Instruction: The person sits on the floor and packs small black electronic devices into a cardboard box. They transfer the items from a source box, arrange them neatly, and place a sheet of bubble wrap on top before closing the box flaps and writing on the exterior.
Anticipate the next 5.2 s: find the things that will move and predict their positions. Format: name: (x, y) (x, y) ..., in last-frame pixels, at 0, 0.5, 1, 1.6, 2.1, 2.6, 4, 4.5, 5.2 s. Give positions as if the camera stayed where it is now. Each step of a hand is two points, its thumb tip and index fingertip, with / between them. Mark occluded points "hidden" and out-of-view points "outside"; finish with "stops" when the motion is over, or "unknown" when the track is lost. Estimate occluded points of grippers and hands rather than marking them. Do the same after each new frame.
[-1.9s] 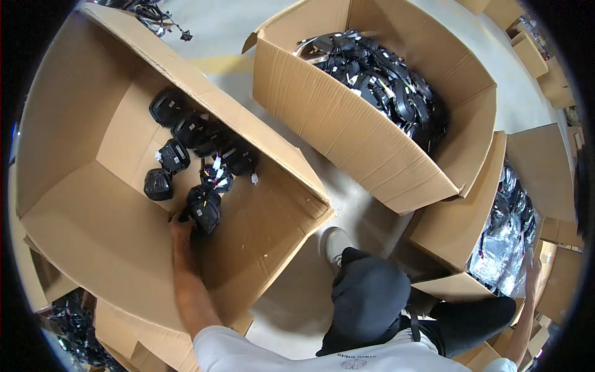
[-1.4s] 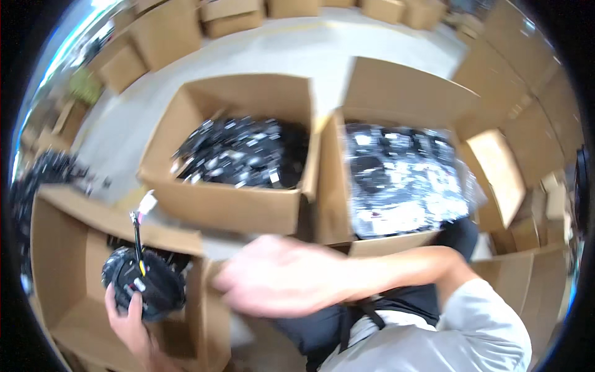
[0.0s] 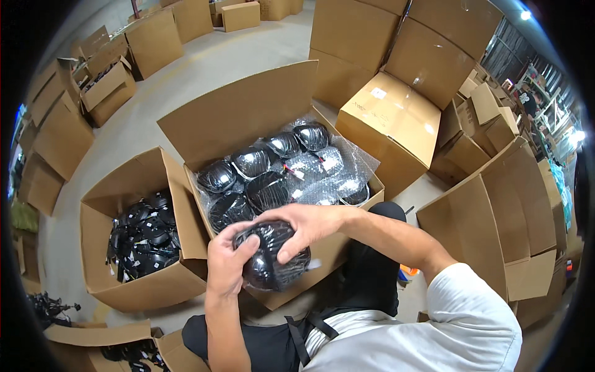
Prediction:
black plastic-wrapped device: (271, 255) (308, 171) (302, 172) stops
black plastic-wrapped device: hidden hidden hidden hidden outside (182, 325) (334, 157) stops
black plastic-wrapped device: hidden hidden hidden hidden outside (136, 313) (314, 251) (267, 236) (259, 243)
left hand: (253, 236)/(251, 221) (305, 266)/(291, 251) (156, 365)/(153, 363) (169, 356)/(154, 352) outside (132, 334)/(137, 305) (279, 268)/(282, 264) (272, 271)/(252, 265) (147, 363)/(151, 361)
right hand: (281, 256)/(257, 226) (312, 154)/(315, 154) (333, 152)/(339, 149) (354, 174)/(360, 159) (329, 174)/(329, 171) (201, 278)/(195, 318) (330, 247)/(313, 231) (260, 208)/(265, 216) (277, 237)/(267, 214)

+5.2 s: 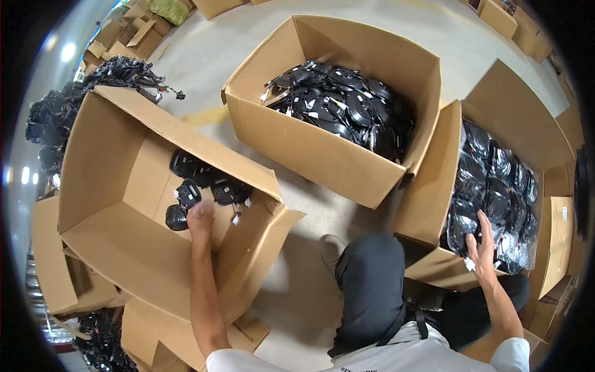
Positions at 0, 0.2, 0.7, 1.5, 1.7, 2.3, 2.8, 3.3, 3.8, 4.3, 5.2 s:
black plastic-wrapped device: hidden hidden hidden hidden hidden (240, 218) (461, 274) (485, 235) (487, 239) stops
black plastic-wrapped device: hidden hidden hidden hidden hidden (188, 190) (452, 234) (448, 225) (467, 293) (490, 313) (507, 259)
black plastic-wrapped device: hidden hidden hidden hidden hidden (164, 239) (434, 289) (426, 256) (434, 276) (453, 269) (472, 286)
left hand: (217, 199)/(221, 200) (217, 207)/(217, 211) (252, 174)/(244, 175) (263, 165)/(251, 162) (258, 161)/(247, 158) (152, 255)/(167, 202) (449, 290)/(457, 235) (431, 236)/(444, 212) (442, 264)/(454, 253) (461, 265)/(471, 260) (466, 271)/(472, 266)
right hand: (473, 238)/(483, 215) (472, 240)/(480, 218) (469, 242)/(480, 222) (465, 239)/(477, 220) (463, 237)/(475, 219) (467, 237)/(475, 224) (501, 277)/(481, 268) (489, 244)/(505, 230) (493, 304)/(507, 288) (494, 317)/(498, 303) (507, 264)/(517, 242)

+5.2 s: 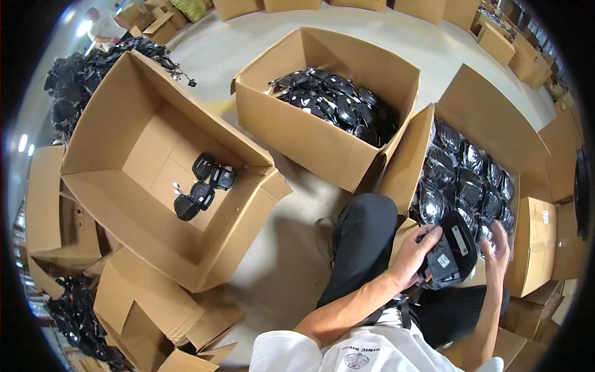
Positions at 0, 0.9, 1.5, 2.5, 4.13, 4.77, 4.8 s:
black plastic-wrapped device: (485, 237) (496, 228) stops
black plastic-wrapped device: (449, 251) (502, 249) stops
left hand: (441, 232)/(447, 233) (487, 259)/(485, 257) (410, 240)/(412, 228) (372, 192)/(361, 182) (378, 232)/(373, 230) outside outside
right hand: (485, 242)/(495, 224) (497, 247)/(513, 235) (508, 247)/(514, 234) (489, 236)/(495, 240) (485, 285)/(483, 282) (500, 232)/(500, 225) (510, 222)/(511, 219)

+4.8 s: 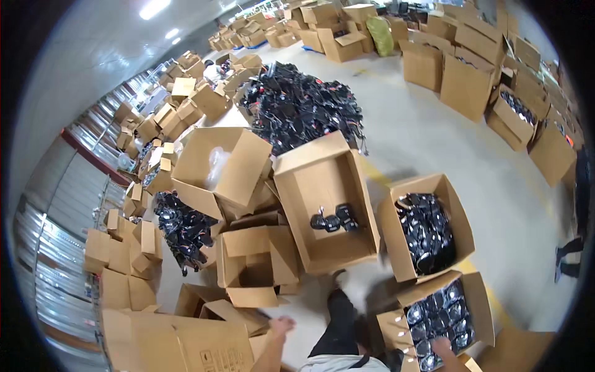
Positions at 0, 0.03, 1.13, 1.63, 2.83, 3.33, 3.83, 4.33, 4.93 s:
bubble wrap sheet: (218, 166) (218, 166) (216, 163) (269, 203) (457, 317) (459, 314) (455, 309) (466, 314) (479, 309)
left hand: (288, 316)/(290, 317) (277, 305)/(280, 306) (203, 161)/(203, 165) (296, 260)/(301, 253) (457, 286)/(463, 270) (479, 264)/(477, 260) (476, 265)/(475, 260) (472, 285)/(475, 284) (465, 293)/(477, 284)
right hand: (428, 345)/(432, 344) (436, 346)/(440, 347) (358, 343)/(358, 349) (343, 256)/(334, 250) (466, 346)/(467, 347) (487, 334)/(488, 334) (490, 322)/(487, 324) (493, 336)/(491, 337) (492, 333)/(497, 334)

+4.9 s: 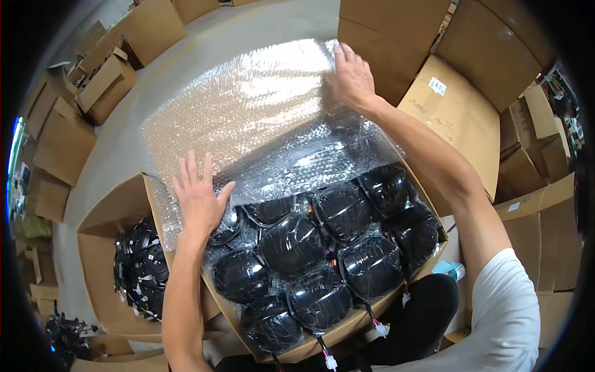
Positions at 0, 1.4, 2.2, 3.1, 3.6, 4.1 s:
bubble wrap sheet: (270, 130) (242, 106) stops
black plastic-wrapped device: hidden (168, 369) outside (345, 260) hidden hidden
left hand: (227, 182)/(202, 155) outside outside outside outside outside
right hand: (332, 74)/(335, 59) (428, 172)/(422, 145) (340, 267)/(316, 243) (365, 220)/(351, 204) unknown

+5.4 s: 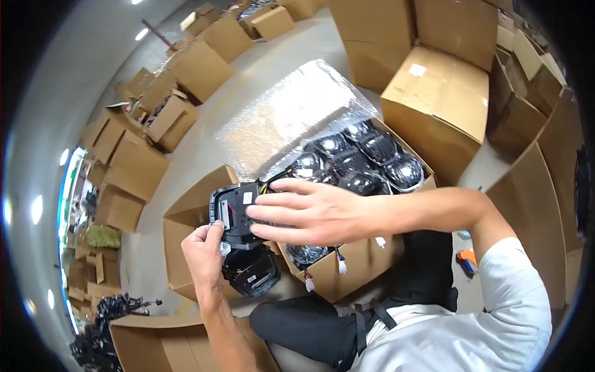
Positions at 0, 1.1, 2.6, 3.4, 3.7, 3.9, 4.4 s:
black plastic-wrapped device: (363, 185) (363, 185) (363, 185) (358, 184) (335, 157) (338, 141) (334, 141)
black plastic-wrapped device: (237, 214) (275, 184) stops
black plastic-wrapped device: (251, 270) (250, 224) (319, 122) (311, 146) (311, 146) (311, 146) (305, 156)
left hand: (213, 221)/(220, 237) (185, 226)/(211, 215) (343, 189)/(338, 182) (335, 189)/(329, 168) (337, 186)/(325, 172) (359, 191)/(350, 174) (308, 183)/(303, 159)
right hand: (293, 236)/(263, 226) (264, 200)/(269, 232) (321, 116)/(318, 123) (371, 169)/(352, 163) (359, 170)/(339, 166) (348, 134)/(344, 136) (340, 159)/(329, 132)

